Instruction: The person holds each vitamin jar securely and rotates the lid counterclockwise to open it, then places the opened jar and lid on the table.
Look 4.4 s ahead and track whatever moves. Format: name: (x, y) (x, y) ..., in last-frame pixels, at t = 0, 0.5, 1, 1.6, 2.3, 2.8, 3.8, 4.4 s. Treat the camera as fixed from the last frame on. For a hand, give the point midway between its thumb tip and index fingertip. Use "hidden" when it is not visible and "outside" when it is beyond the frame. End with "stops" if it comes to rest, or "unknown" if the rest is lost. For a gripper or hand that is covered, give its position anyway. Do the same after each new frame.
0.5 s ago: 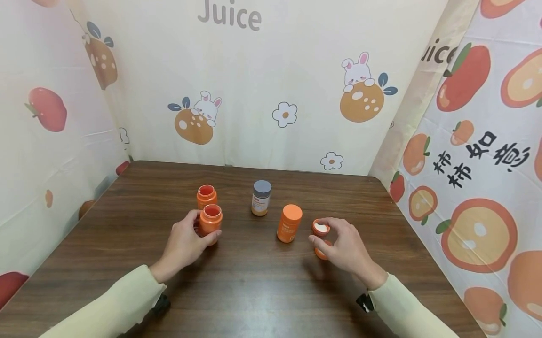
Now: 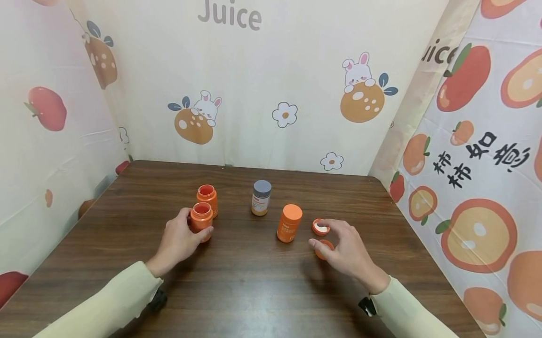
left hand: (202, 222) (199, 222) (198, 220) (205, 210) (227, 208) (240, 211) (252, 212) (255, 207)
right hand: (314, 235) (314, 236) (315, 236) (314, 236) (314, 238) (312, 243) (304, 252) (297, 261)

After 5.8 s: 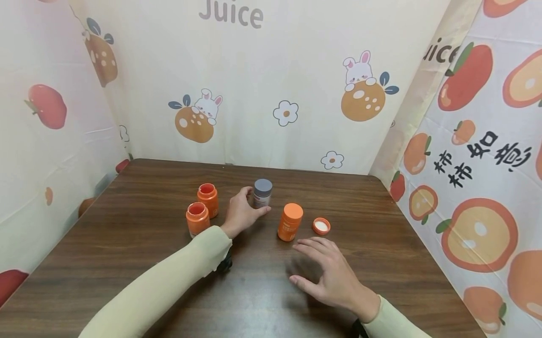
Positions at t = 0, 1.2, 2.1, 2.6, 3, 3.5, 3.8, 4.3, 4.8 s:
gray vitamin jar with white label: (262, 200) (262, 201) (259, 207) (260, 212) (262, 216) (262, 222) (259, 225) (257, 232) (257, 240)
gray jar lid: (263, 186) (263, 187) (260, 192) (262, 197) (266, 201) (266, 207) (262, 211) (262, 218) (266, 228)
left hand: (260, 198) (262, 196) (260, 200) (262, 205) (265, 210) (265, 216) (262, 221) (261, 229) (262, 238)

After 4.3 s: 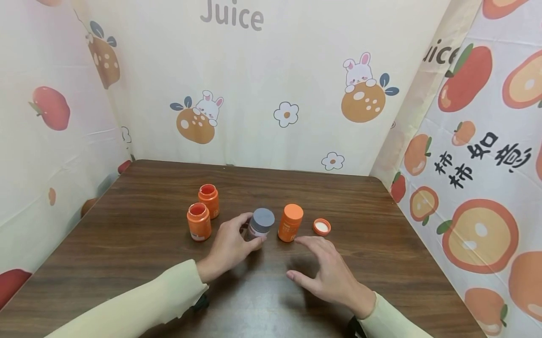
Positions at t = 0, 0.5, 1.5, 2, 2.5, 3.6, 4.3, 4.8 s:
gray vitamin jar with white label: (257, 232) (257, 240) (256, 256) (254, 260) stops
gray jar lid: (263, 219) (266, 228) (270, 247) (269, 253) (271, 258) stops
left hand: (261, 229) (263, 238) (264, 257) (261, 262) (263, 267) stops
right hand: (291, 258) (288, 258) (281, 254) (273, 256) (269, 260) stops

